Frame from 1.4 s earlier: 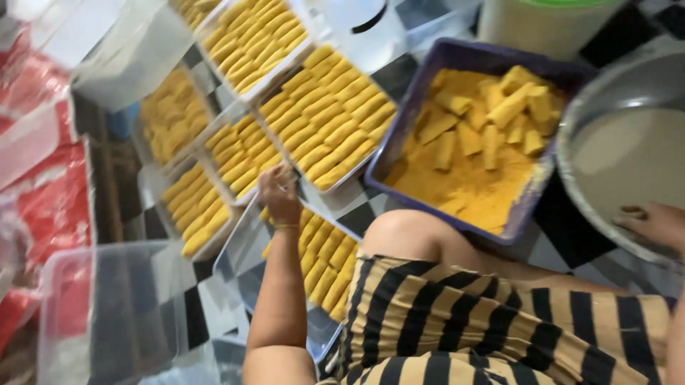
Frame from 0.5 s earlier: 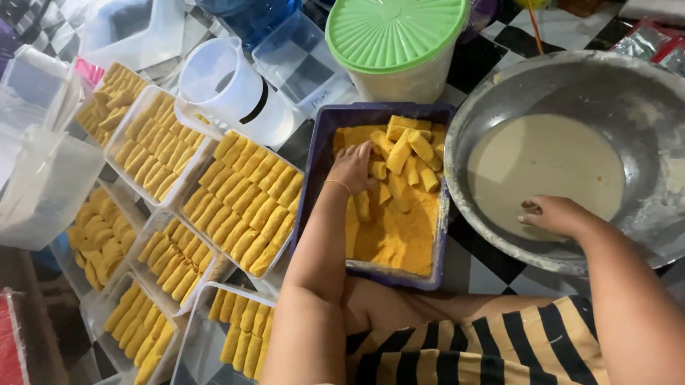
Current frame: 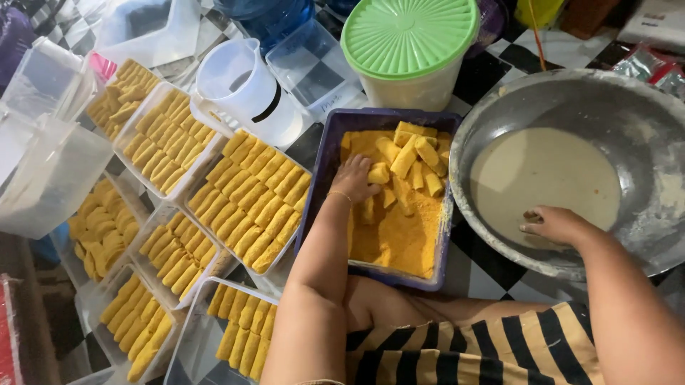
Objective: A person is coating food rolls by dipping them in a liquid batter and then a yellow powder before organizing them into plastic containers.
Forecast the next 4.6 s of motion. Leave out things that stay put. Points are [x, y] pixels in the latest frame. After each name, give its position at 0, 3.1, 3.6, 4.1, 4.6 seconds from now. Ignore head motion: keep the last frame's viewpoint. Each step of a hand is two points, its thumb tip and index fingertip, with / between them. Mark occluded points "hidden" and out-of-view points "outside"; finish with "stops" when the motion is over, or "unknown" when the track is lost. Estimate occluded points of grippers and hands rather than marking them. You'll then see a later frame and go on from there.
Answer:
yellow crumb-coated roll: [378, 173] [223, 308] [211, 321] stops
left hand: [380, 188]/[373, 162] [209, 317]/[208, 323] [298, 186]/[302, 188] [373, 171]/[374, 190] [357, 216]/[352, 213]

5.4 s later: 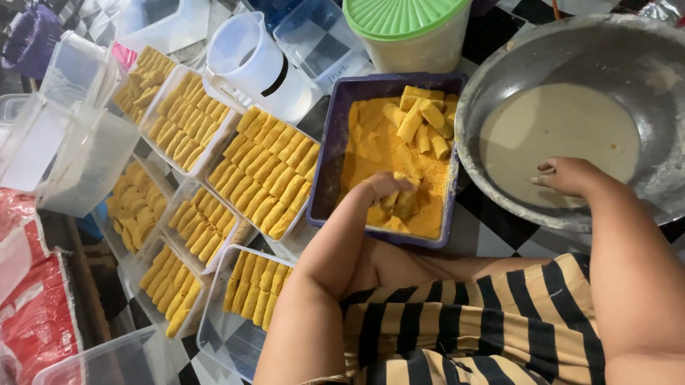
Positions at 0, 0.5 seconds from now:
yellow crumb-coated roll: [398, 180] [400, 164]
left hand: [413, 187]/[396, 191] [413, 166]/[405, 167]

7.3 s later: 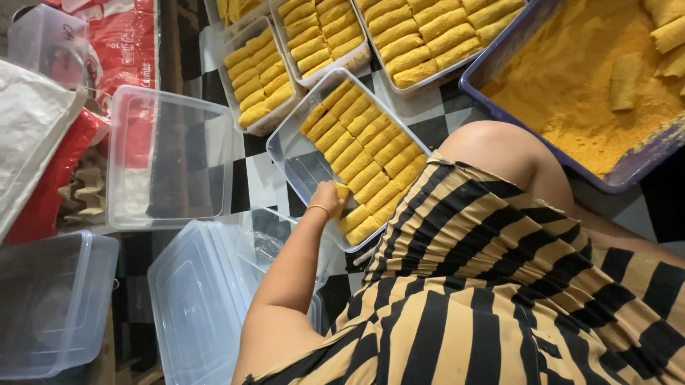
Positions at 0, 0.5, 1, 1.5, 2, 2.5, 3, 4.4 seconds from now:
yellow crumb-coated roll: hidden hidden hidden outside outside [557, 139] stops
left hand: [343, 204]/[336, 192] [346, 209]/[346, 194] [341, 204]/[346, 203] [682, 40]/[684, 22] outside [654, 19]/[629, 29] [649, 40]/[656, 36] [646, 28]/[661, 21]

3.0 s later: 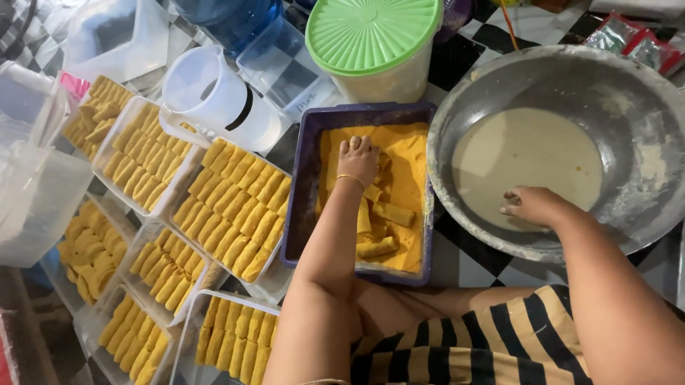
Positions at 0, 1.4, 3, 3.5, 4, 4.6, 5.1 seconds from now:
yellow crumb-coated roll: [379, 160] [380, 154] [261, 379] [244, 379] [241, 380] hidden hidden
left hand: [372, 158]/[377, 151] [369, 150]/[375, 141] outside/[259, 376] outside/[240, 377] [243, 367]/[227, 370] [348, 213]/[343, 214] [365, 210]/[350, 203]

